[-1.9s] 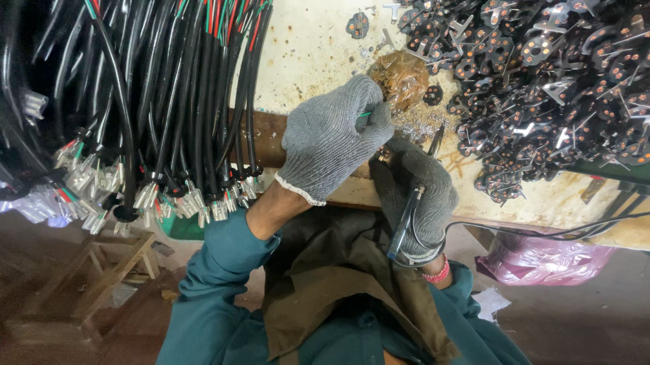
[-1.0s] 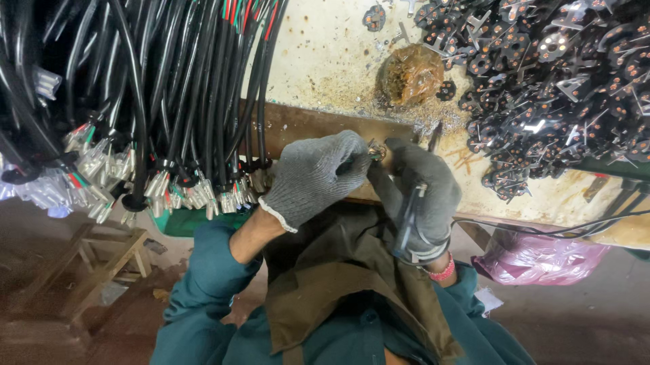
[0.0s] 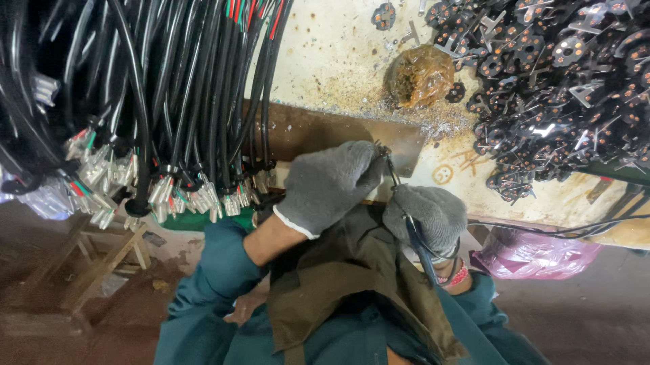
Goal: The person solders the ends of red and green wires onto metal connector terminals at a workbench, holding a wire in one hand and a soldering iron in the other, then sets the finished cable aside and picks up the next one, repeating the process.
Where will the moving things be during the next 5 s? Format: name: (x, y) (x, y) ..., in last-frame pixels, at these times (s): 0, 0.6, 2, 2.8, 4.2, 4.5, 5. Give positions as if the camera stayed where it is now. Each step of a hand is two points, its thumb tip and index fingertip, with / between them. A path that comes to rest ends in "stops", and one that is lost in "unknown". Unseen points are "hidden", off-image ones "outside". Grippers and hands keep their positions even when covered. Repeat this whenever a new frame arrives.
soldering iron with blue handle: (409, 220) (424, 216) (492, 237) (432, 209) (443, 204) (449, 202) (456, 199)
black cable with red and green wires: (374, 156) (379, 156) (374, 158) (375, 171) (375, 181) (386, 167) (391, 87)
round black connector with metal terminals: (383, 150) (387, 148) (381, 151) (381, 146) (384, 155) (390, 152) (376, 50)
left hand: (378, 171)/(373, 154) (382, 166)/(376, 159) (378, 168)/(375, 159) (380, 161)/(367, 158) (372, 192)/(375, 173) (387, 176)/(389, 173) (392, 89)/(385, 80)
right hand: (393, 206)/(405, 196) (402, 195)/(415, 185) (471, 211)/(468, 179) (386, 190)/(394, 182) (396, 189)/(441, 165) (398, 179)/(432, 167) (423, 172)/(453, 171)

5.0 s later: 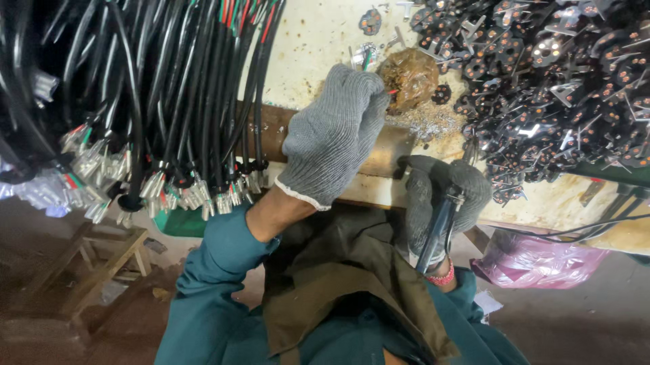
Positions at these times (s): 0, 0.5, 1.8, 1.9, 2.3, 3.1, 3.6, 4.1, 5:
soldering iron with blue handle: (450, 203) (437, 206) (415, 198) (415, 199) (418, 195) (418, 228) (419, 221) (416, 221) (407, 222)
black cable with red and green wires: (382, 91) (354, 138) (375, 159) (375, 160) (376, 157) (377, 161) (375, 160) hidden hidden
round black connector with metal terminals: (367, 56) (346, 101) (383, 158) stops
left hand: (383, 93)/(375, 85) (359, 144)/(351, 136) (374, 162)/(365, 156) (373, 163)/(364, 155) (375, 169)/(366, 154) (377, 170)/(370, 162) (377, 170)/(374, 156) (378, 172)/(376, 153) (377, 176)/(378, 151)
right hand: (417, 176)/(446, 174) (404, 174)/(408, 163) (379, 175)/(387, 152) (379, 175)/(389, 152) (380, 171)/(391, 149) (401, 202)/(406, 197) (401, 195)/(406, 191) (397, 197)/(400, 193) (388, 196)/(397, 188)

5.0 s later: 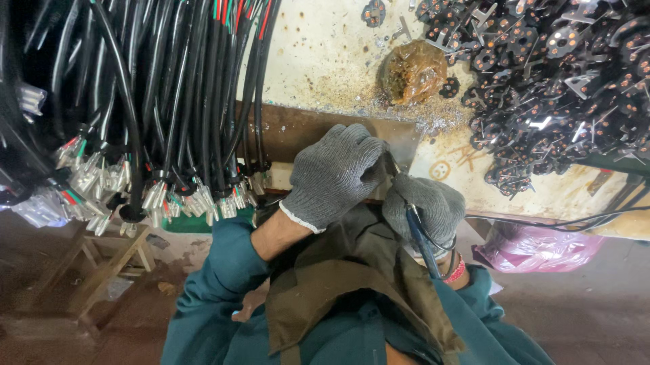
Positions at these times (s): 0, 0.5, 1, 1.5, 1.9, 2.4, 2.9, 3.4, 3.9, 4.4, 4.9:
soldering iron with blue handle: (411, 215) (483, 207) (466, 145) (448, 204) (428, 181) (476, 199) (406, 190) (451, 179) (441, 181) (440, 177) (505, 206)
round black connector with metal terminals: (386, 148) (371, 143) (354, 138) (356, 138) (357, 140) (357, 141) hidden hidden hidden hidden hidden
round black connector with metal terminals: (449, 87) (449, 87) (449, 82) (401, 142) stops
black cable with red and green wires: hidden hidden hidden hidden hidden hidden hidden hidden (252, 73) (218, 63) (380, 207)
left hand: (380, 170)/(381, 145) (377, 163)/(374, 150) (343, 144)/(344, 145) (348, 149)/(347, 145) (347, 146)/(349, 143) (349, 149)/(351, 144) (370, 186)/(365, 159) (435, 198)/(453, 166) (241, 119)/(231, 103) (229, 101)/(220, 102) (371, 211)/(370, 214)
right hand: (391, 189)/(401, 182) (462, 193)/(472, 178) (447, 107)/(471, 100) (406, 156)/(439, 147) (401, 154)/(413, 143) (446, 184)/(436, 165) (391, 169)/(409, 162) (422, 157)/(454, 155) (411, 155)/(440, 148) (420, 152)/(441, 143) (446, 177)/(455, 159)

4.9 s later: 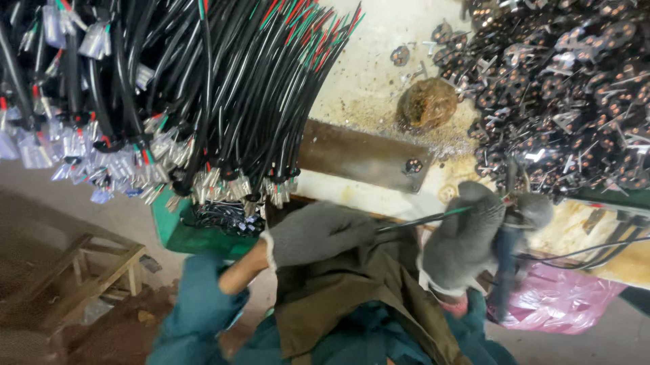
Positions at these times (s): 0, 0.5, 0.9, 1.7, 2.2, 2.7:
soldering iron with blue handle: (508, 238) (429, 230) (434, 231) (442, 224) (458, 221) (460, 226)
black cable with red and green wires: (391, 227) (368, 192) (377, 193) (376, 206) (390, 204) (395, 149)
left hand: (383, 229)/(381, 235) (364, 201)/(361, 193) (370, 204)/(370, 189) (373, 213)/(375, 202) (389, 213)/(390, 201) (394, 160)/(386, 156)
right hand: (452, 208)/(461, 193) (406, 205)/(414, 198) (393, 211)/(419, 199) (398, 205)/(435, 188) (403, 208)/(449, 193) (416, 192)/(451, 184)

